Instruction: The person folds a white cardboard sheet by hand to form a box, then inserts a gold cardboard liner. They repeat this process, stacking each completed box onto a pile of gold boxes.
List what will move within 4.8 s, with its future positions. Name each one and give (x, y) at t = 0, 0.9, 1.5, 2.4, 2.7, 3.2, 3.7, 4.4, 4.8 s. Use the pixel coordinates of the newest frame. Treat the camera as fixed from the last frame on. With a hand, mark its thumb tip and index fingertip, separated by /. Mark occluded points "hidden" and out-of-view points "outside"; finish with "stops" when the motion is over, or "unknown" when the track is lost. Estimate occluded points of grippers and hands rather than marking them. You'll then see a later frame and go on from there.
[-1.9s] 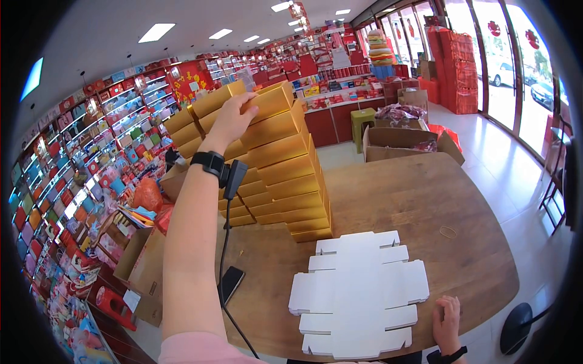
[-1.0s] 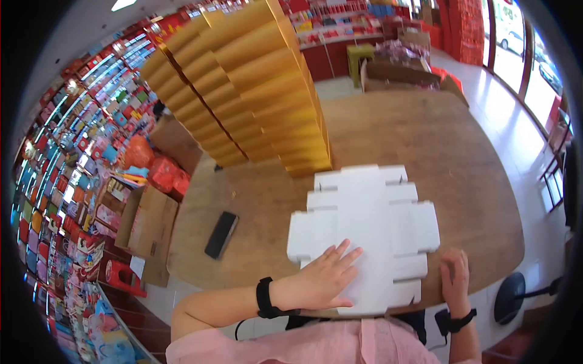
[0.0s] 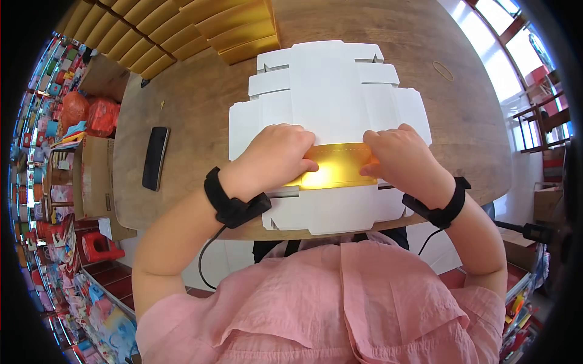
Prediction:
white and gold cardboard box blank: (330, 116) (329, 118) (331, 120) (389, 98) (344, 96) (330, 130) (326, 117) stops
left hand: (314, 158)/(305, 149) (315, 185)/(324, 169) (318, 183)/(325, 167) (291, 109)/(299, 101) (282, 22)/(304, 5) (314, 198)/(326, 187) (311, 155)/(299, 154) (308, 184)/(318, 167) (309, 184)/(317, 164)
right hand: (366, 163)/(374, 154) (366, 184)/(366, 175) (367, 180)/(366, 170) (470, 120)/(438, 119) (418, 141)/(399, 141) (379, 196)/(362, 163) (361, 161)/(374, 155) (364, 182)/(357, 166) (368, 177)/(360, 159)

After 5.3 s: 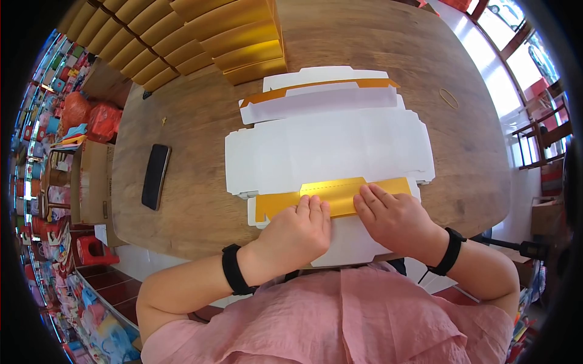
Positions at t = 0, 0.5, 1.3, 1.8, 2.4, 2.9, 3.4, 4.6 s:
white and gold cardboard box blank: (330, 153) (329, 151) (372, 160) (351, 171) (332, 182) (331, 180) (333, 172) (336, 179)
left hand: (312, 223)/(321, 202) (316, 209)/(319, 198) (319, 204)/(346, 193) (310, 282)/(341, 293) (254, 224)/(276, 176) (264, 233)/(290, 192) (312, 210)/(303, 208) (317, 221)/(315, 219)
right hand: (370, 215)/(363, 196) (371, 207)/(364, 191) (401, 235)/(397, 208) (499, 157)/(468, 132) (391, 262)/(390, 201) (385, 237)/(383, 201) (374, 208)/(378, 207) (373, 225)/(374, 220)

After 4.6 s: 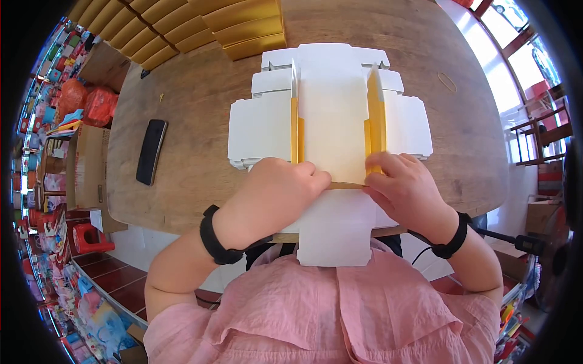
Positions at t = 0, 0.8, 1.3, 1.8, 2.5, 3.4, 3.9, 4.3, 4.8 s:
white and gold cardboard box blank: (334, 146) (338, 160) (338, 148) (335, 151) (344, 152) (358, 156) stops
left hand: (315, 188)/(313, 186) (299, 211)/(313, 204) (325, 220)/(333, 186) (323, 216)/(323, 200) (316, 215)/(314, 199) (308, 198)/(329, 170) (324, 177)/(326, 174) (330, 180)/(332, 177) (321, 193)/(318, 195)
right hand: (372, 195)/(373, 190) (375, 209)/(379, 211) (376, 198)/(380, 152) (366, 210)/(373, 201) (380, 184)/(382, 181) (420, 186)/(405, 171) (395, 187)/(402, 184) (389, 189)/(395, 187) (401, 198)/(396, 191)

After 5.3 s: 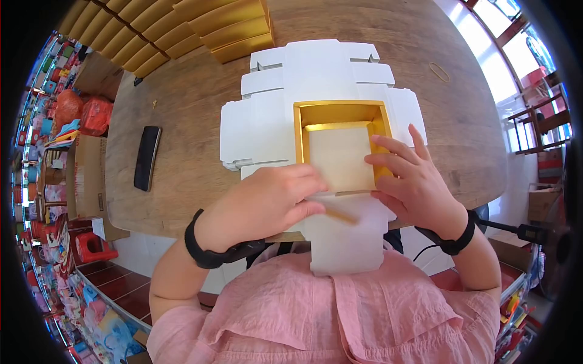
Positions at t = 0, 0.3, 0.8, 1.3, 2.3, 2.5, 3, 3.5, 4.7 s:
white and gold cardboard box blank: (341, 155) (339, 159) (334, 166) (334, 160) (335, 155) (335, 153) (334, 154) (335, 155) hidden
left hand: (314, 209)/(324, 196) (315, 205)/(311, 205) (311, 211)/(305, 210) (313, 209)/(314, 177) unknown
right hand: (380, 194)/(387, 192) (379, 220)/(379, 215) (378, 212)/(382, 216) (370, 203)/(371, 172) (367, 206)/(368, 178) (367, 204)/(367, 177) (360, 202)/(374, 195) (362, 198)/(372, 202) (446, 174)/(447, 165)

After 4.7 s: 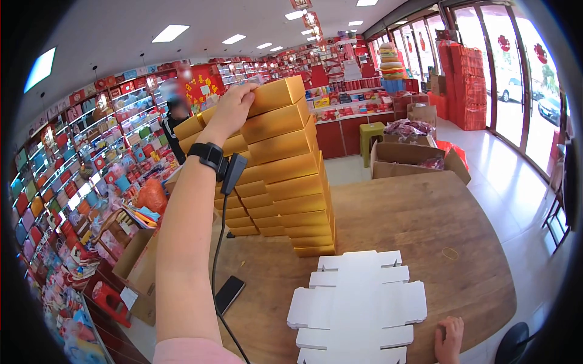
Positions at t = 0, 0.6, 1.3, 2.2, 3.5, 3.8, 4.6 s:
gold cardboard box: (276, 121) (276, 121) (286, 111) hidden hidden hidden hidden
stack of gold boxes: (296, 187) (296, 187) (308, 170) (303, 213) stops
left hand: (252, 94)/(257, 87) (311, 252)/(314, 246) (315, 242)/(323, 230) (322, 267)/(326, 257) outside/(343, 346) (333, 342)/(333, 335) (344, 343)/(349, 328)
right hand: (439, 330)/(441, 324) (440, 331)/(441, 326) (436, 329)/(437, 325) (436, 330)/(438, 324) outside/(372, 350) (378, 344)/(382, 339) (380, 337)/(386, 332)

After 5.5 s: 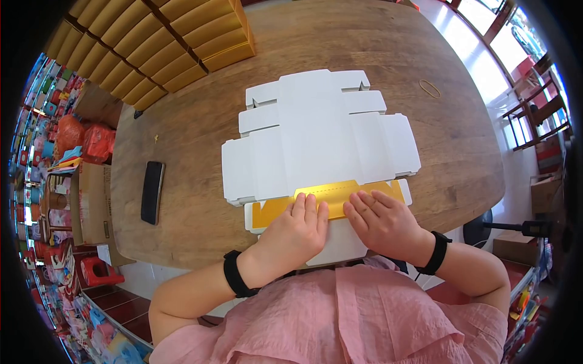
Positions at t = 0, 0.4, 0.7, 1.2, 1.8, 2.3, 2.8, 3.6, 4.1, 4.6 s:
white and gold cardboard box blank: (321, 155) (320, 141) (317, 138) (330, 138) (324, 163) (321, 152) (322, 149) (323, 149) (322, 135) (318, 188)
left hand: (310, 223)/(320, 201) (307, 188)/(308, 171) (309, 174)/(311, 157) (244, 71)/(278, 51) (306, 234)/(319, 214) (316, 185)/(304, 187) (323, 205)/(321, 186) (322, 207)/(323, 196) (327, 169)/(336, 155) (283, 241)/(304, 238)
right hand: (359, 221)/(352, 204) (356, 187)/(345, 169) (339, 210)/(322, 185) (428, 159)/(409, 158) (370, 251)/(352, 225) (361, 186)/(370, 180) (363, 191)/(368, 180) (365, 197)/(364, 191) (348, 200)/(338, 193) (428, 166)/(423, 150)

